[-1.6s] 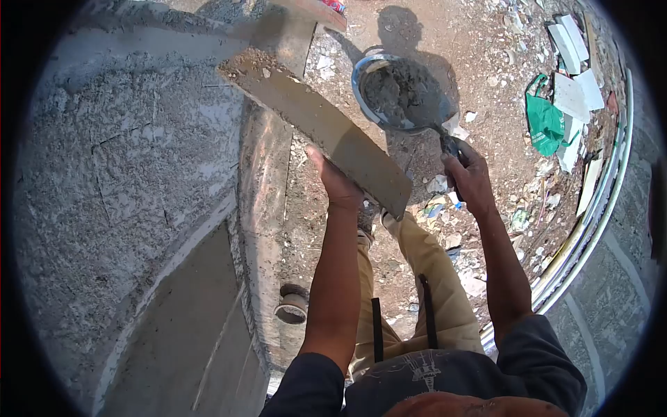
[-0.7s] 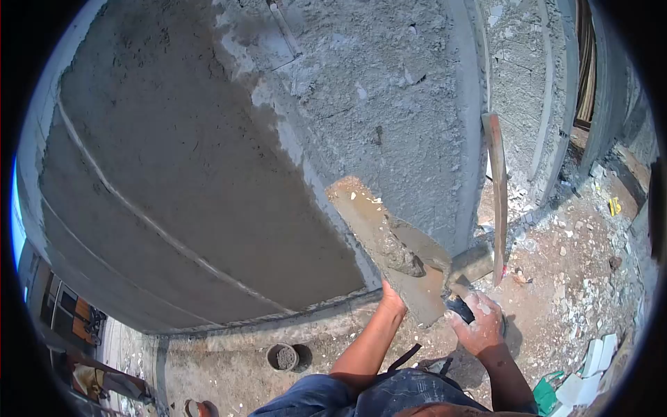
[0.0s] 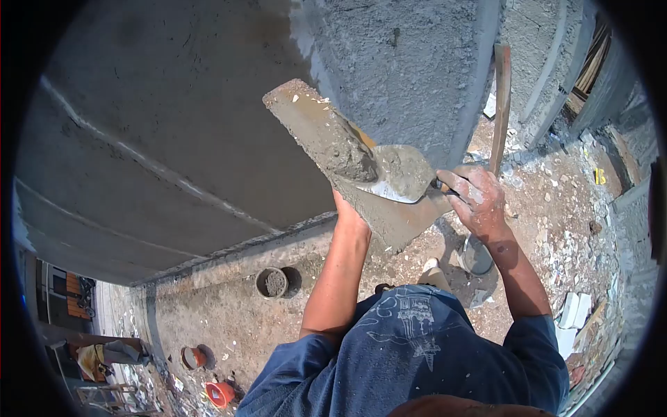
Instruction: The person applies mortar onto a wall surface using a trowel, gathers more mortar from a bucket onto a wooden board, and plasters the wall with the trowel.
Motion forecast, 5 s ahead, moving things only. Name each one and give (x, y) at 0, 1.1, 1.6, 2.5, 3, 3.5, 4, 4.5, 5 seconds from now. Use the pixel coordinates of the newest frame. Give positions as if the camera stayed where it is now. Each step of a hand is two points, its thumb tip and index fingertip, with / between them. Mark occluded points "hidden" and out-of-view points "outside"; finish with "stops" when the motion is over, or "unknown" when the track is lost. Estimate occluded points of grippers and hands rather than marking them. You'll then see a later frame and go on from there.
long wooden mortar board: (349, 167) (312, 112) (295, 111) (313, 93) (368, 28) (348, 57) (309, 71) (344, 4) (278, 56)
metal trowel with black handle: (398, 175) outside outside (385, 74) outside outside outside outside outside
left hand: (337, 160)/(361, 149) (301, 118)/(316, 102) (289, 118)/(305, 101) (303, 95)/(324, 81) (367, 38)/(385, 31) (340, 61)/(356, 52) (295, 79)/(316, 64) (336, 8)/(351, 7) (286, 72)/(293, 62)
right hand: (456, 196)/(444, 174) outside outside (430, 82)/(418, 62) (418, 10)/outside outside (410, 18)/(407, 2) outside outside

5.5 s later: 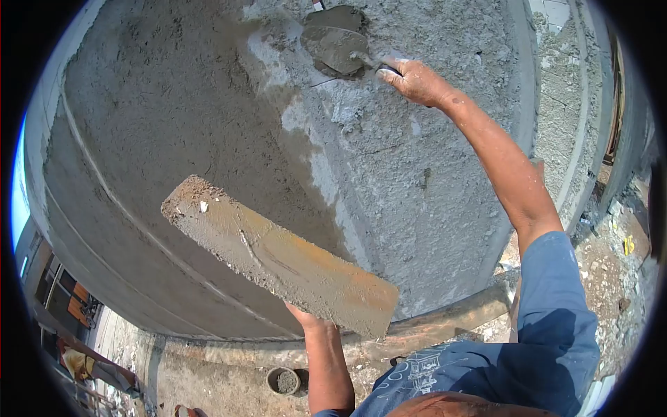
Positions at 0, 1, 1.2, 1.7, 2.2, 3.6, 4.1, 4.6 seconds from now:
long wooden mortar board: (279, 257) (448, 295) (470, 312) (472, 341) (477, 339) (478, 339) (506, 271) (432, 301)
metal trowel with black handle: (339, 50) (511, 363) (514, 374) (498, 376) (498, 368) (509, 368) (536, 290) (479, 296)
left hand: (285, 281)/(293, 262) (440, 305)/(444, 304) (465, 316)/(464, 319) (472, 347)/(468, 350) (477, 347)/(472, 348) (470, 346)/(477, 352) (508, 286)/(517, 285) (430, 304)/(446, 300)
right hand: (385, 72)/(388, 57) (507, 380)/(510, 382) (511, 385)/(513, 387) (495, 384)/(496, 385) (501, 377)/(495, 376) (507, 383)/(507, 383) (545, 327)/(550, 306) (506, 347)/(506, 320)

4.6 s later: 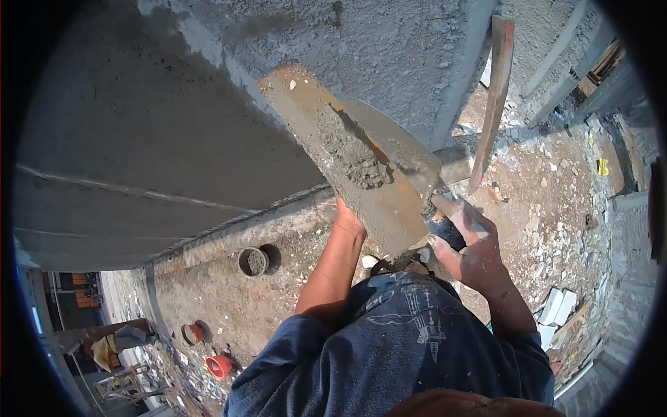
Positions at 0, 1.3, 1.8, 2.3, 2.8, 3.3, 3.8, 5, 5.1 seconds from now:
long wooden mortar board: (349, 158) (291, 144) (303, 142) (247, 127) (235, 169) (241, 154) (252, 165) (324, 33) (335, 20)
metal trowel with black handle: (398, 154) (282, 31) (269, 56) hidden hidden hidden (329, 123) outside outside
left hand: (346, 162)/(369, 156) (274, 134)/(299, 122) (280, 126)/(306, 117) (227, 107)/(258, 89) (221, 161)/(245, 140) (231, 160)/(254, 141) (239, 170)/(261, 149) (296, 25)/(331, 9) (301, 8)/outside
right hand: (441, 234)/(441, 196) (377, 25)/(343, 9) (362, 66)/(326, 47) unknown

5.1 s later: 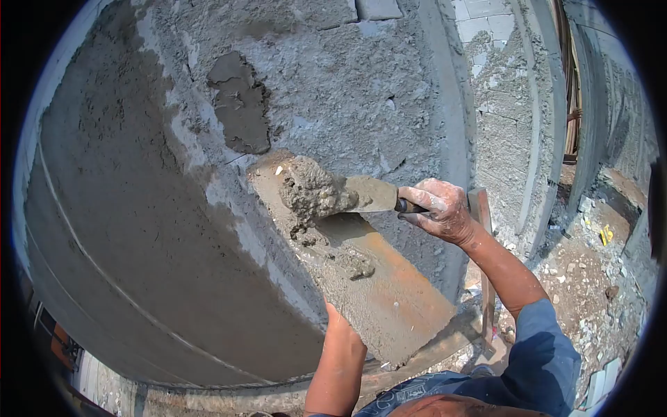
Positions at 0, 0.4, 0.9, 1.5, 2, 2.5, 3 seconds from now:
long wooden mortar board: (349, 266) (352, 257) (334, 274) (331, 281) (326, 275) (294, 286) (305, 288)
metal trowel with black handle: (356, 195) (366, 36) (393, 25) (385, 21) (372, 30) (382, 264) (360, 286)
left hand: (328, 257)/(351, 244) (336, 253)/(357, 242) (326, 284)/(341, 270) (320, 295)/(335, 278) (319, 289)/(333, 274) (299, 302)/(310, 284) (323, 315)/(331, 312)
right hand: (407, 219)/(402, 191) (414, 82)/(415, 61) (423, 45)/(424, 49) (412, 45)/(412, 47) (399, 50)/(396, 55) (421, 273)/(416, 281) (402, 304)/(393, 307)

